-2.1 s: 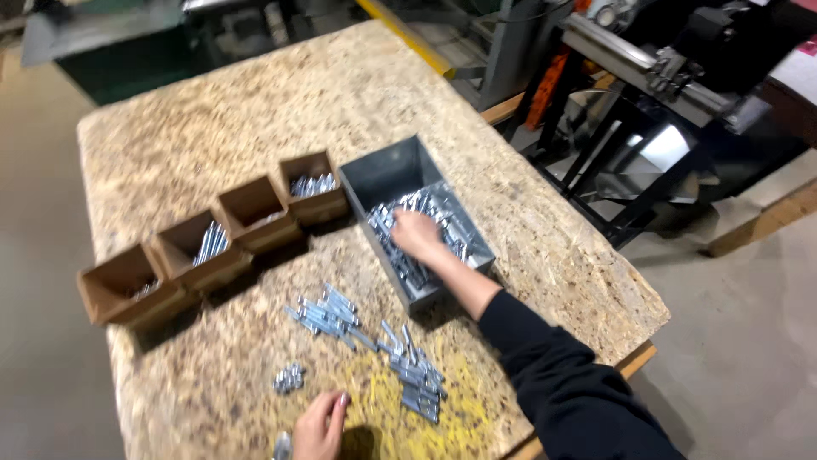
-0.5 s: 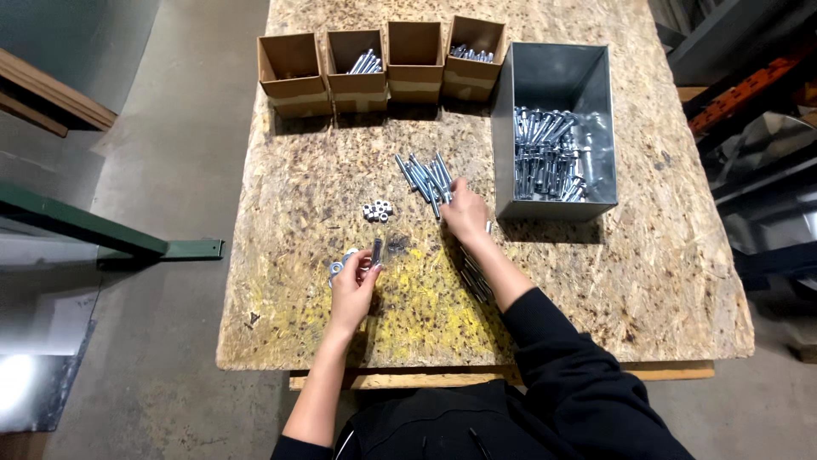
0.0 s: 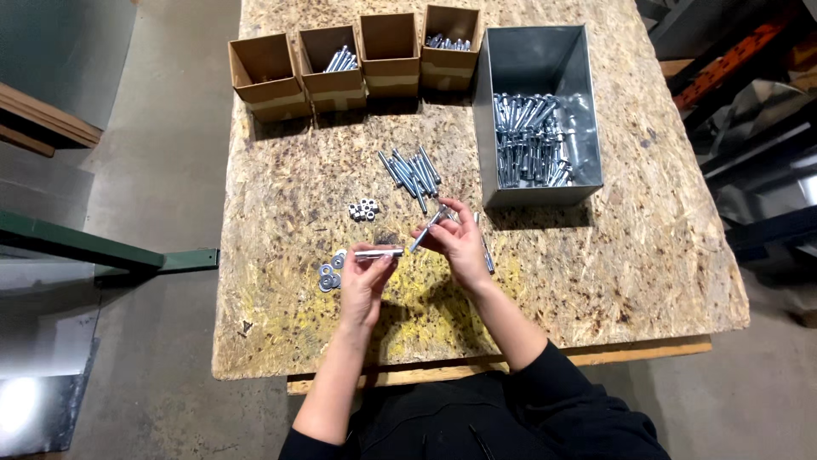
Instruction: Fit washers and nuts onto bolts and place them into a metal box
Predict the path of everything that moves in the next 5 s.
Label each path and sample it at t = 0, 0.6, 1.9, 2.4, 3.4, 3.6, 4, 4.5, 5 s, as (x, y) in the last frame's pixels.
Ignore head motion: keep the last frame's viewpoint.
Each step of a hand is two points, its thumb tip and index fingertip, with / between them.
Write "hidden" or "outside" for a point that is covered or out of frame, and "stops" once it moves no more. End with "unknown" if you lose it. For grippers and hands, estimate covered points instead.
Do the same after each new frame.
long steel bolt: (428, 230) (415, 235) (410, 249) (418, 241) (422, 237) (425, 240) (428, 243) (427, 245) (433, 250)
slotted metal sleeve: (378, 253) (395, 246) (408, 249) (419, 242) (424, 239) (427, 242) (431, 245) stops
flat steel washer: hidden hidden (382, 240) (400, 233) (406, 229) (409, 232) (414, 238) (412, 241) hidden
steel hex nut: hidden hidden hidden hidden hidden hidden hidden (395, 231) (405, 248)
left hand: (387, 258)/(373, 249) (403, 248)/(393, 246) (383, 247)/(379, 238) (397, 247)/(396, 231) (375, 226)/(374, 213) (368, 230)/(365, 219) (379, 234)/(373, 227) (395, 238)/(395, 229) (404, 250)/(404, 250)
right hand: (430, 232)/(443, 200) (420, 240)/(423, 219) (434, 253)/(430, 248) (441, 248)/(438, 242) (443, 249)/(441, 241) (447, 251)/(445, 245) (451, 254)/(450, 248) stops

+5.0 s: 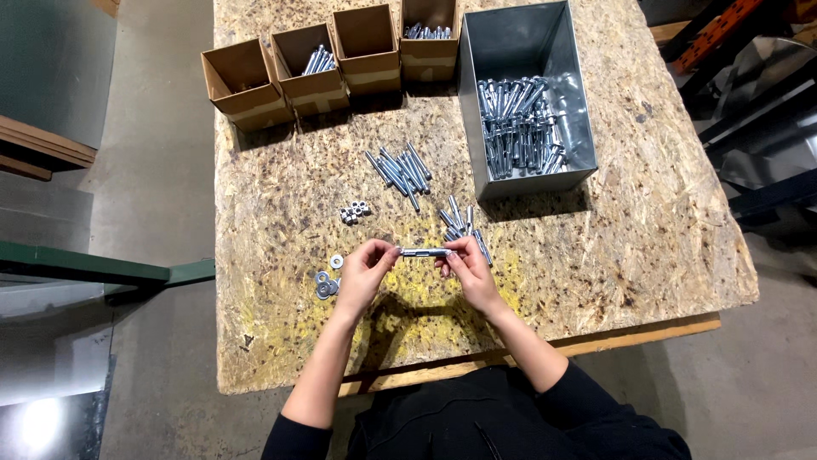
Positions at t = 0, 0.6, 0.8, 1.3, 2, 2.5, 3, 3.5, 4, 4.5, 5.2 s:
long steel bolt: (425, 252) (424, 250) (423, 251) (423, 252) (419, 250) (430, 252) (429, 247) (421, 249) (492, 206) hidden hidden
slotted metal sleeve: (426, 252) (426, 250) (424, 251) (425, 252) (420, 250) (430, 252) (430, 248) (421, 249) (491, 208) hidden hidden
flat steel washer: hidden hidden hidden hidden hidden hidden hidden (398, 245) (492, 191) hidden hidden
left hand: (396, 254)/(397, 254) (395, 252)/(397, 252) (397, 253)/(397, 255) (405, 260)/(405, 251) (398, 247)/(401, 242) (410, 246)/(418, 244) (402, 246)/(407, 240) (397, 245)/(402, 241) (450, 220)/(460, 202) (419, 226)/(429, 225) (415, 232)/(422, 230)
right hand: (451, 255)/(447, 246) (452, 253)/(448, 244) (450, 252)/(448, 244) (445, 254)/(441, 246) (444, 253)/(440, 246) (449, 248)/(440, 262) (449, 247)/(436, 262) (440, 252)/(437, 268) (489, 224)/(488, 216) (546, 138)/(554, 145) (544, 144)/(552, 140)

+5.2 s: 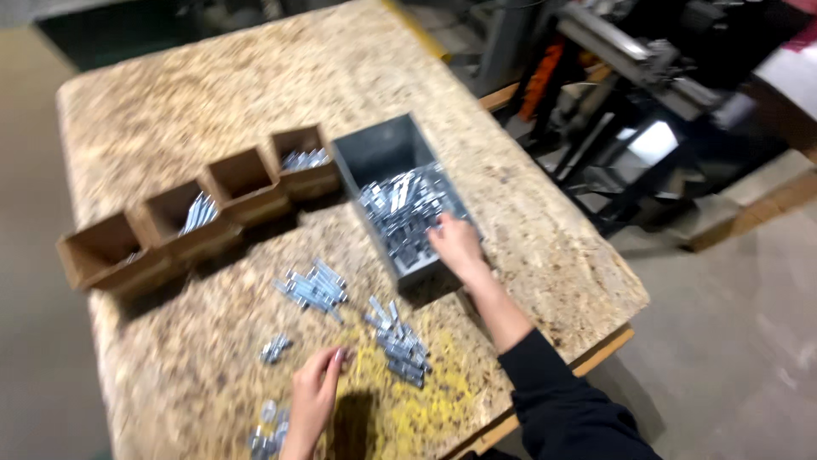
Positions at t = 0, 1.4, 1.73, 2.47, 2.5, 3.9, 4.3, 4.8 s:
long steel bolt: (325, 321) (325, 321) (325, 321) hidden hidden (381, 372) (370, 350) (347, 385)
slotted metal sleeve: hidden hidden hidden (291, 394) (288, 396) hidden (298, 345) (297, 387)
left hand: (338, 358)/(345, 351) (358, 371)/(366, 366) (354, 372)/(361, 365) (302, 406)/(296, 401) (300, 409)/(295, 404) (307, 313)/(300, 313) (301, 350)/(293, 342) (297, 392)/(279, 385)
right hand: (432, 230)/(438, 224) (399, 373)/(408, 332) (381, 377)/(376, 351) (307, 298)/(311, 286) (307, 296)/(311, 286) (402, 347)/(395, 345) (398, 347)/(392, 342) (381, 378)/(375, 370)

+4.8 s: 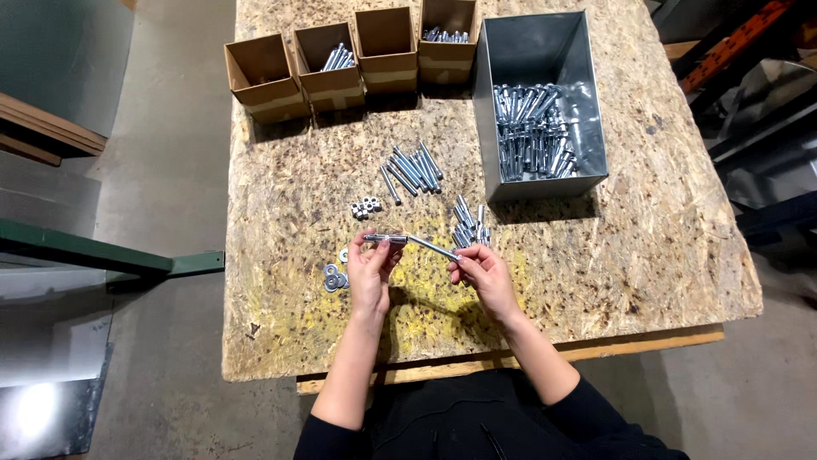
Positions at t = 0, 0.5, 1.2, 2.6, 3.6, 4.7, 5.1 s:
long steel bolt: (434, 248) (415, 258) (418, 254) (430, 242) (425, 263) (429, 262) (431, 258)
slotted metal sleeve: (386, 238) (405, 255) (422, 255) (432, 244) (425, 263) (428, 262) (434, 260)
flat steel washer: hidden hidden hidden (413, 232) hidden hidden (416, 252)
steel hex nut: hidden hidden hidden hidden (395, 262) (400, 261) (413, 252)
left hand: (385, 241)/(371, 231) (416, 261)/(400, 246) (354, 279)/(348, 276) (364, 211)/(359, 205) (398, 255)/(402, 271) (401, 258)/(404, 260) (417, 261)/(415, 237)
right hand: (460, 260)/(456, 253) (437, 259)/(428, 246) (443, 259)/(434, 254) (450, 253)/(443, 245) (458, 268)/(447, 262) (460, 262)/(450, 256) (452, 263)/(445, 257)

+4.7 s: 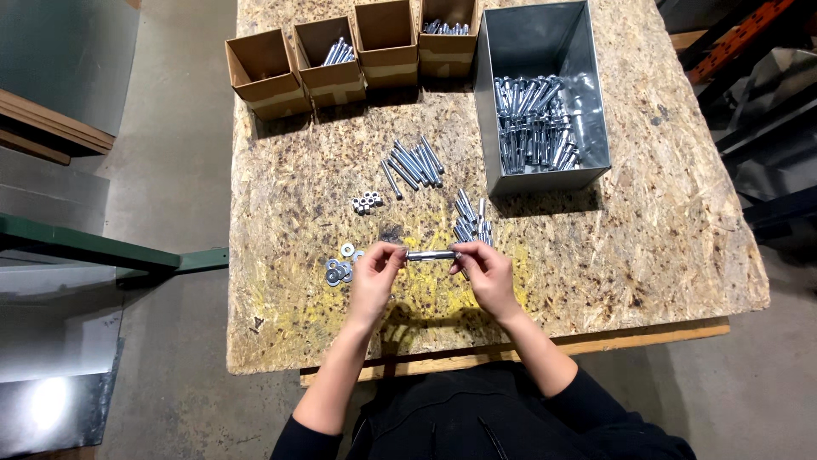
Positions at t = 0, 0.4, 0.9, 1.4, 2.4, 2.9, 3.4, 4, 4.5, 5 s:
long steel bolt: (430, 256) (433, 253) (432, 250) (432, 251) (426, 252) (433, 260) (497, 232) hidden hidden hidden
slotted metal sleeve: (430, 256) (436, 254) (434, 252) (435, 252) (426, 252) (433, 260) (497, 234) hidden hidden hidden
flat steel washer: hidden (418, 246) (417, 244) (413, 247) hidden hidden (504, 214) hidden hidden hidden
steel hex nut: (402, 256) (414, 245) (413, 241) (409, 245) hidden hidden (505, 210) hidden hidden hidden
left hand: (403, 252)/(405, 254) (418, 255)/(416, 230) (410, 245)/(413, 235) (410, 251)/(416, 238) (403, 242)/(400, 261) (416, 248)/(416, 264) (496, 216)/(489, 223) (423, 228)/(427, 231) (415, 241)/(419, 248) (415, 241)/(420, 247)
right hand: (462, 256)/(452, 250) (454, 257)/(447, 251) (456, 255)/(448, 250) (458, 252)/(446, 249) (451, 257)/(445, 249) (449, 266)/(441, 265) (493, 245)/(494, 238) (554, 140)/(557, 149) (547, 149)/(558, 157) (550, 146)/(557, 144)

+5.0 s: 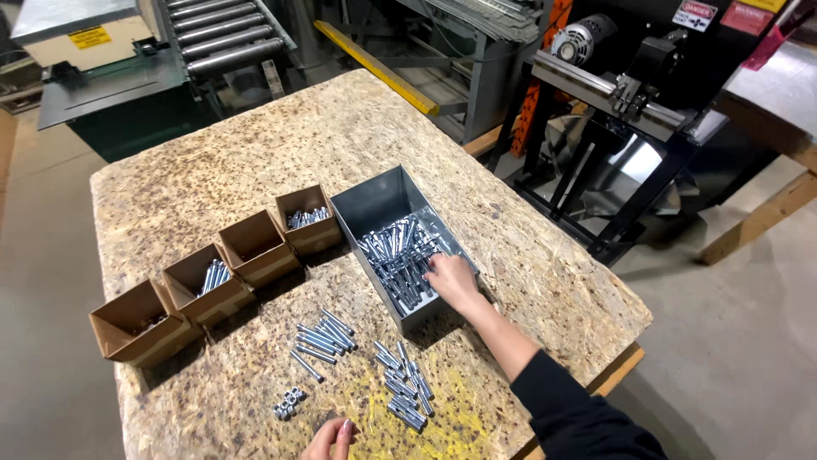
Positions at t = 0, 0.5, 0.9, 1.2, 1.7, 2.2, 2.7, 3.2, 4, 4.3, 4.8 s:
long steel bolt: (306, 365) (306, 365) (306, 365) (306, 365) (304, 364) (332, 421) (358, 458) outside (359, 444) (354, 445) (366, 423)
slotted metal sleeve: hidden hidden hidden hidden (366, 443) outside outside outside (361, 444) (355, 446) (367, 424)
flat steel washer: hidden hidden outside outside outside outside outside outside (306, 455) (317, 446) (346, 421)
left hand: (348, 425)/(357, 427) (342, 441)/(348, 440) (378, 432)/(372, 417) (378, 428)/(389, 417) (358, 455)/(353, 447) outside outside outside outside (317, 451)/(314, 443) (285, 433)/(277, 421)
right hand: (425, 278)/(430, 273) (413, 337)/(410, 332) (393, 387)/(385, 379) (385, 393)/(379, 384) (315, 383)/(323, 370) (357, 425)/(356, 419) (385, 458)/(383, 450) outside (379, 442)/(372, 438) (377, 444)/(370, 439) (386, 429)/(380, 424)

